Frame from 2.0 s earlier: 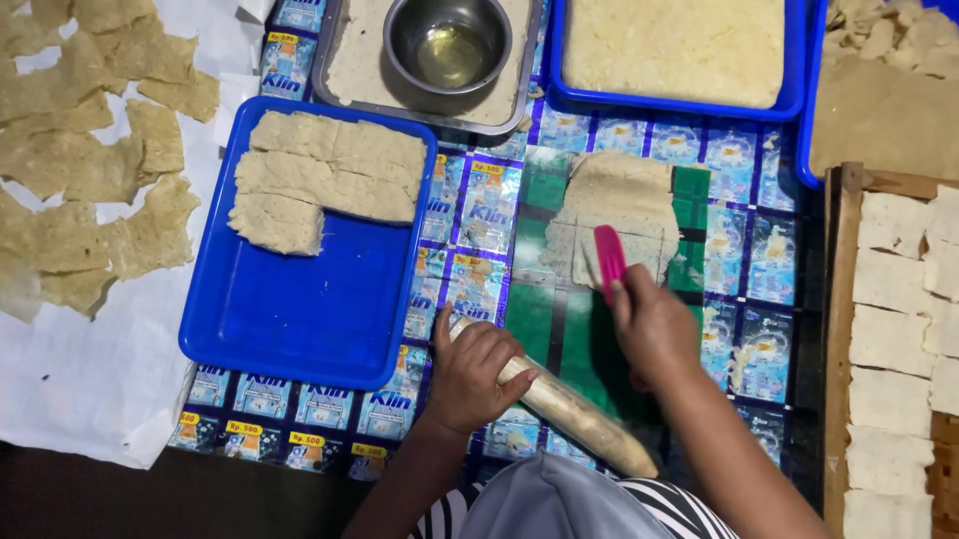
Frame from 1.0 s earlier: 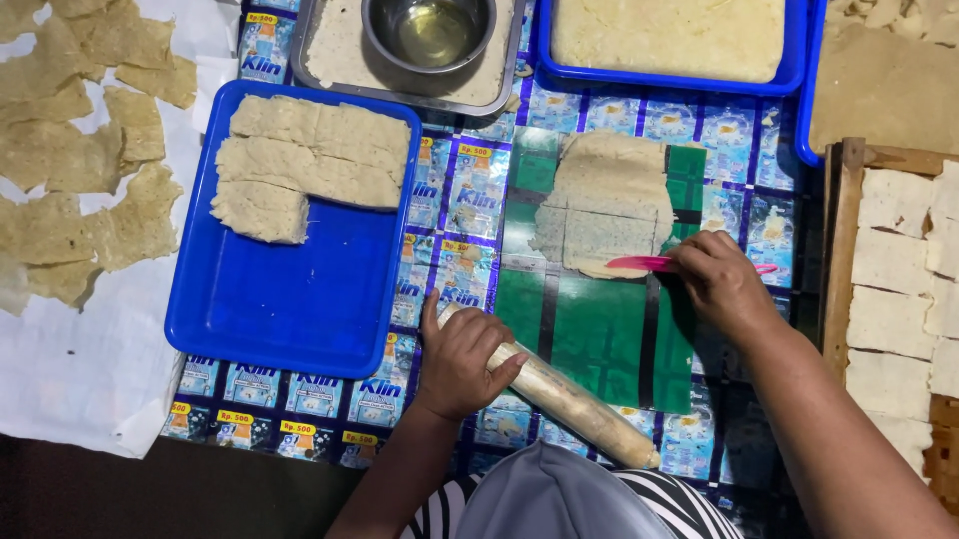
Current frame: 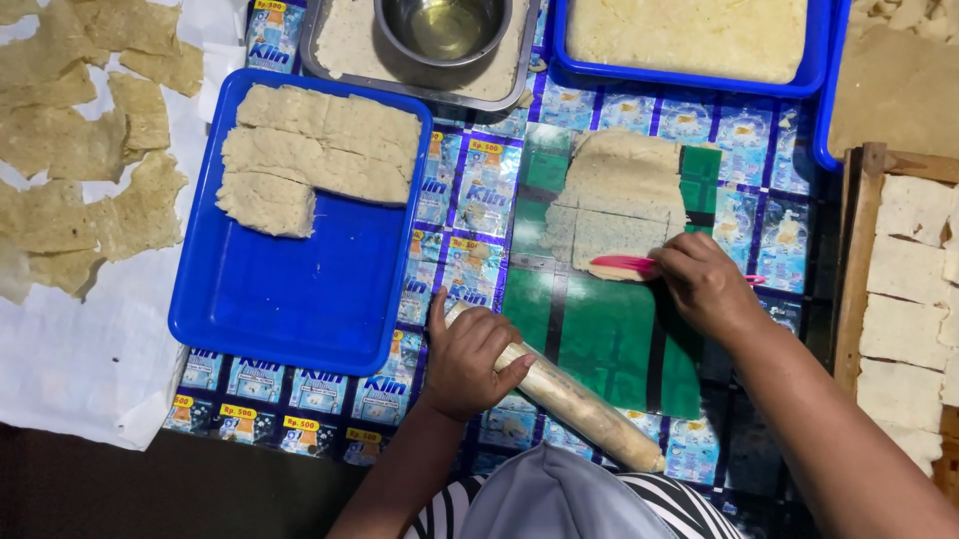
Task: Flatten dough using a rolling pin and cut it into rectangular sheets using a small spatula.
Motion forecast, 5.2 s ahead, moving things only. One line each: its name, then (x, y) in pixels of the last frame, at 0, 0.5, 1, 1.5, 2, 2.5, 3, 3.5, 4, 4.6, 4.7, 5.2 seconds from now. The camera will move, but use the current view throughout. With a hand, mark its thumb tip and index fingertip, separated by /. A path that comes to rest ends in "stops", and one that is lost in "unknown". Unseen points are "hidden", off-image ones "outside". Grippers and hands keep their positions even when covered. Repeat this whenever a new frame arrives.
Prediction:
pink spatula: (653, 268) (620, 262) (604, 325) (678, 333) (674, 309) (700, 276) (667, 286) (667, 274) (664, 269) (698, 272) (668, 276) (584, 260)
wooden rolling pin: (551, 389) (549, 390) (552, 395) (552, 400) (550, 407) (542, 403) (536, 403) (535, 400) (535, 397) (537, 397) (535, 398) (505, 389)
thin dough strip: (614, 274) (601, 272) (596, 338) (595, 362) stops
left hand: (535, 357)/(516, 342) (533, 358)/(516, 343) (534, 360)/(516, 343) (528, 359)/(511, 347) (526, 363)/(508, 353) (518, 358)/(505, 353) (510, 356)/(500, 351) (511, 354)/(499, 349) (510, 353)/(500, 348) (509, 353)/(500, 344) (509, 353)/(500, 346) (489, 360)/(484, 352)
right hand: (662, 269)/(654, 269) (631, 265)/(619, 258) (617, 331)/(608, 332) (688, 326)/(685, 341) (680, 305)/(672, 313) (699, 274)/(712, 282) (663, 293)/(676, 298) (664, 284)/(677, 289) (660, 276)/(672, 280) (700, 265)/(695, 275) (675, 268)/(673, 280) (587, 262)/(594, 273)

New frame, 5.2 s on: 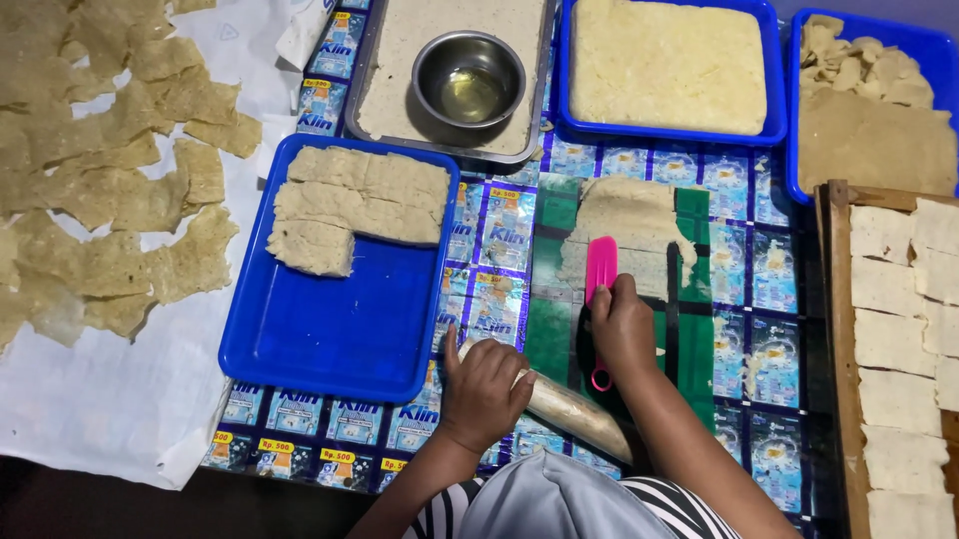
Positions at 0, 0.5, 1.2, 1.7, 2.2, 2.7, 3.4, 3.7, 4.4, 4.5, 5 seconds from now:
pink spatula: (601, 289) (594, 280) (572, 274) (604, 329) (612, 239) (713, 317) (617, 329) (672, 246) (684, 304) (699, 287) (722, 259)
wooden rolling pin: (548, 400) (546, 401) (551, 401) (552, 404) (564, 410) (566, 409) (566, 410) (566, 408) (573, 417) stops
thin dough strip: (659, 352) (659, 352) (659, 352) (659, 352) (659, 352) (659, 352) (591, 324) hidden hidden hidden hidden
right hand: (604, 290)/(611, 300) (590, 289)/(603, 290) (567, 284)/(578, 280) (623, 368)/(599, 342) (633, 254)/(619, 242) (734, 362)/(720, 326) (655, 359)/(629, 333) (693, 268)/(677, 256) (687, 327)/(689, 338) (713, 328)/(711, 310) (760, 267)/(750, 265)

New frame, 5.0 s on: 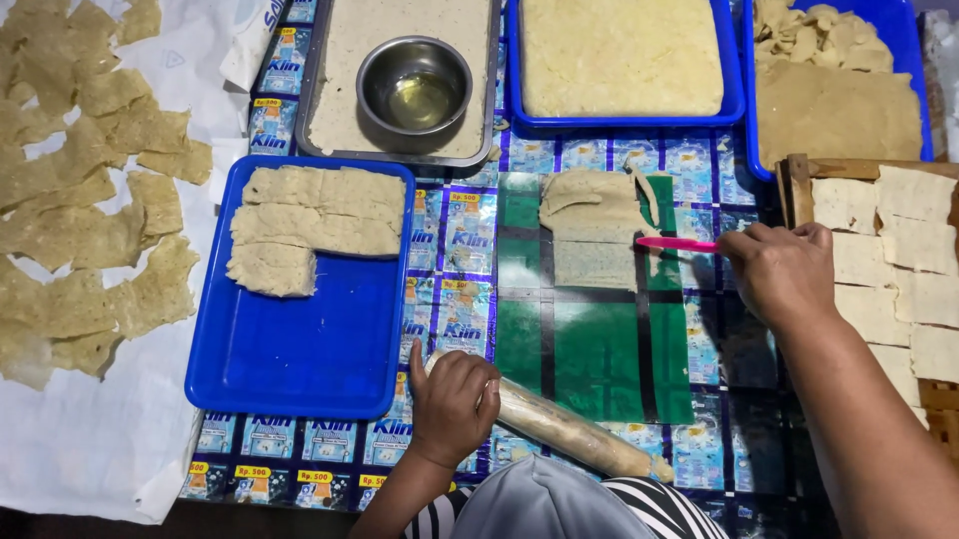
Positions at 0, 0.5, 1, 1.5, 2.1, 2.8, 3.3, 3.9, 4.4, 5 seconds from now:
pink spatula: (692, 246) (676, 241) (650, 240) (631, 239) (608, 229) (652, 299) (634, 300) (610, 293) (621, 301) (556, 306)
wooden rolling pin: (542, 419) (542, 418) (540, 418) (539, 418) (539, 418) (530, 419) (522, 424) stops
rectangular dough sheet: (593, 265) (593, 265) (593, 265) (593, 265) (593, 265) (593, 265) (593, 265) (587, 265) (582, 266) (501, 273)
left hand: (494, 381)/(496, 383) (493, 380)/(495, 382) (493, 380)/(494, 380) (493, 380)/(493, 379) (491, 380)/(491, 381) (485, 383)/(485, 385) (497, 373)/(502, 362) (573, 245)/(583, 250) (580, 256)/(571, 254) (473, 258)/(470, 253)
right hand: (730, 251)/(721, 250) (709, 246)/(700, 240) (685, 247)/(672, 246) (667, 242)/(654, 243) (630, 233)/(627, 231) (655, 316)/(658, 330) (631, 316)/(628, 335) (607, 322)/(616, 318) (609, 323)/(604, 336) (554, 336)/(566, 347)

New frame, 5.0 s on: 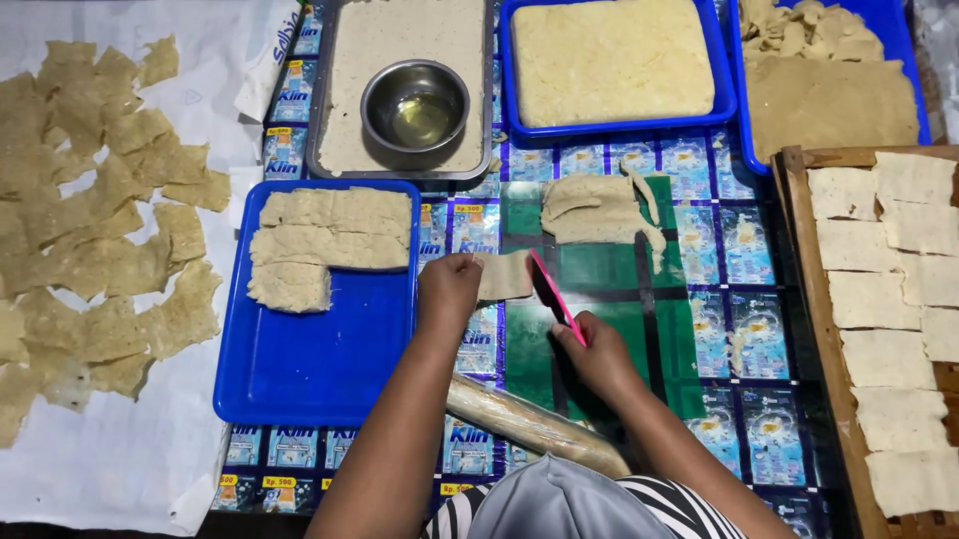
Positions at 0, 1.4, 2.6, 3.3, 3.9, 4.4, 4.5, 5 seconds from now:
pink spatula: (559, 304) outside outside (740, 327) (594, 234) (704, 275) stops
wooden rolling pin: (520, 421) (520, 421) (520, 421) (535, 441) (516, 425) (561, 379) (570, 332) (584, 194)
large flattened dough piece: (595, 210) (595, 210) (595, 210) (595, 210) (560, 214) (579, 219) stops
rectangular dough sheet: (503, 275) (950, 384) outside outside outside outside outside hidden
left hand: (475, 263)/(473, 259) (915, 363)/(919, 367) (871, 364)/(860, 340) (490, 448)/(499, 397) (479, 437)/(489, 386) (508, 404)/(510, 357) (519, 350)/(521, 305) (545, 166)/(529, 172)
right hand: (558, 333)/(571, 344) outside outside (744, 367)/(749, 332) (595, 292)/(600, 246) (663, 325)/(654, 311) (631, 317)/(650, 334) (635, 169)/(646, 181)

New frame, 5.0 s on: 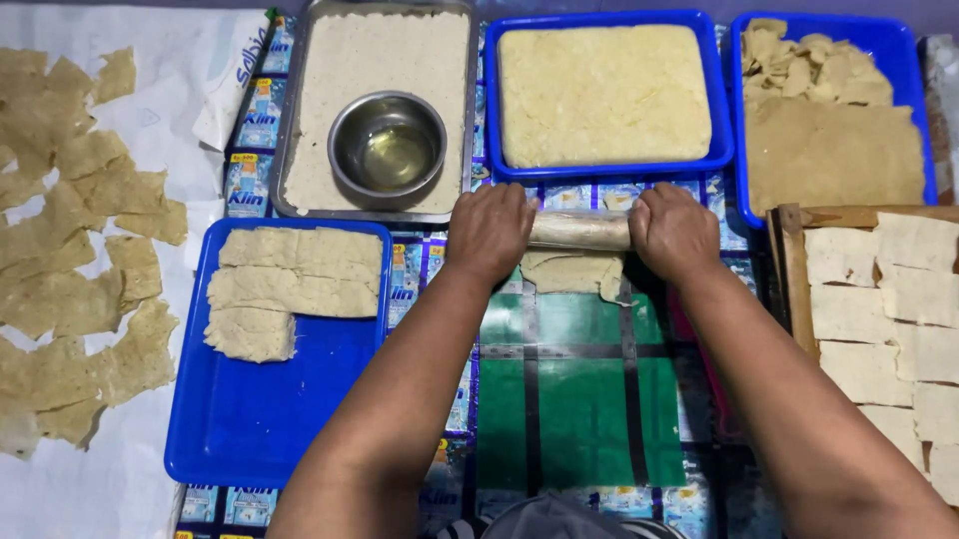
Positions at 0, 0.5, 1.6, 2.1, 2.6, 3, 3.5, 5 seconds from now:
wooden rolling pin: (578, 231) (575, 247) (571, 288) (571, 338) (567, 300) (574, 303) (576, 352) (561, 284)
left hand: (535, 206)/(518, 209) (519, 236)/(511, 237) (511, 258)/(505, 222) (515, 330)/(504, 286) (510, 266)/(505, 220) (505, 246)/(491, 198) (504, 344)/(490, 297) (520, 266)/(507, 223)
right hand: (636, 205)/(648, 216) (633, 234)/(642, 243) (620, 253)/(631, 204) (624, 327)/(641, 279) (617, 260)/(627, 214) (622, 237)/(639, 203) (633, 334)/(652, 288) (601, 264)/(633, 219)

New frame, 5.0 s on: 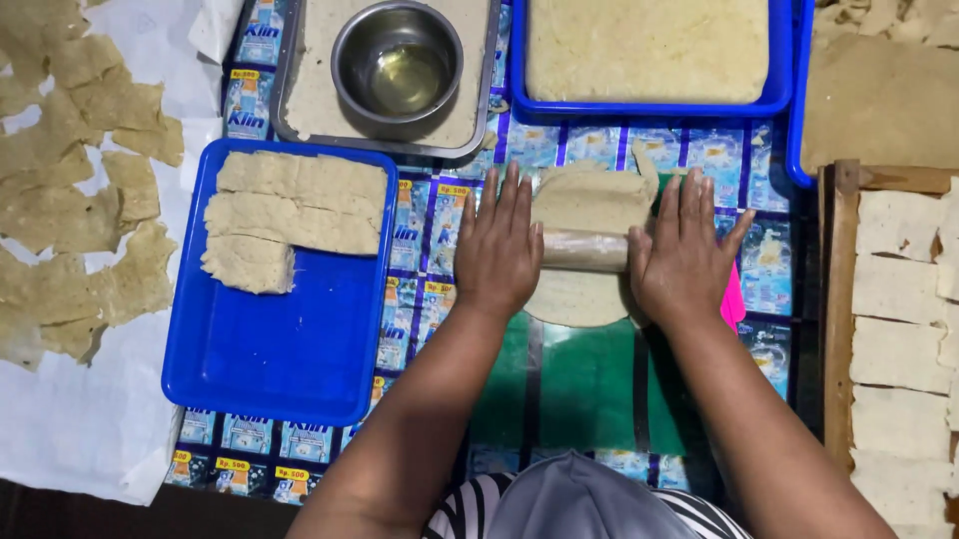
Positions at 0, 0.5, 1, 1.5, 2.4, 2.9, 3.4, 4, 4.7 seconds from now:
pink spatula: (733, 304) (733, 304) (733, 304) (733, 304) (726, 305) (758, 285) (746, 254) (718, 257) (699, 255)
wooden rolling pin: (586, 250) (581, 257) (584, 269) (593, 281) (560, 365) (509, 365) (510, 369) (505, 392) (506, 392)
left hand: (541, 225)/(529, 176) (529, 248)/(515, 198) (529, 271)/(522, 226) (530, 230)/(521, 179) (492, 376)/(493, 344) (450, 377)/(459, 351) (473, 379)/(504, 347) (474, 395)/(506, 366) (474, 397)/(505, 367)
right hand: (631, 227)/(674, 178) (614, 260)/(666, 208) (623, 283)/(659, 226) (648, 226)/(671, 181) (720, 330)/(748, 299) (759, 324)/(776, 289) (753, 269)/(752, 260) (721, 261)/(719, 253) (702, 258)/(695, 253)

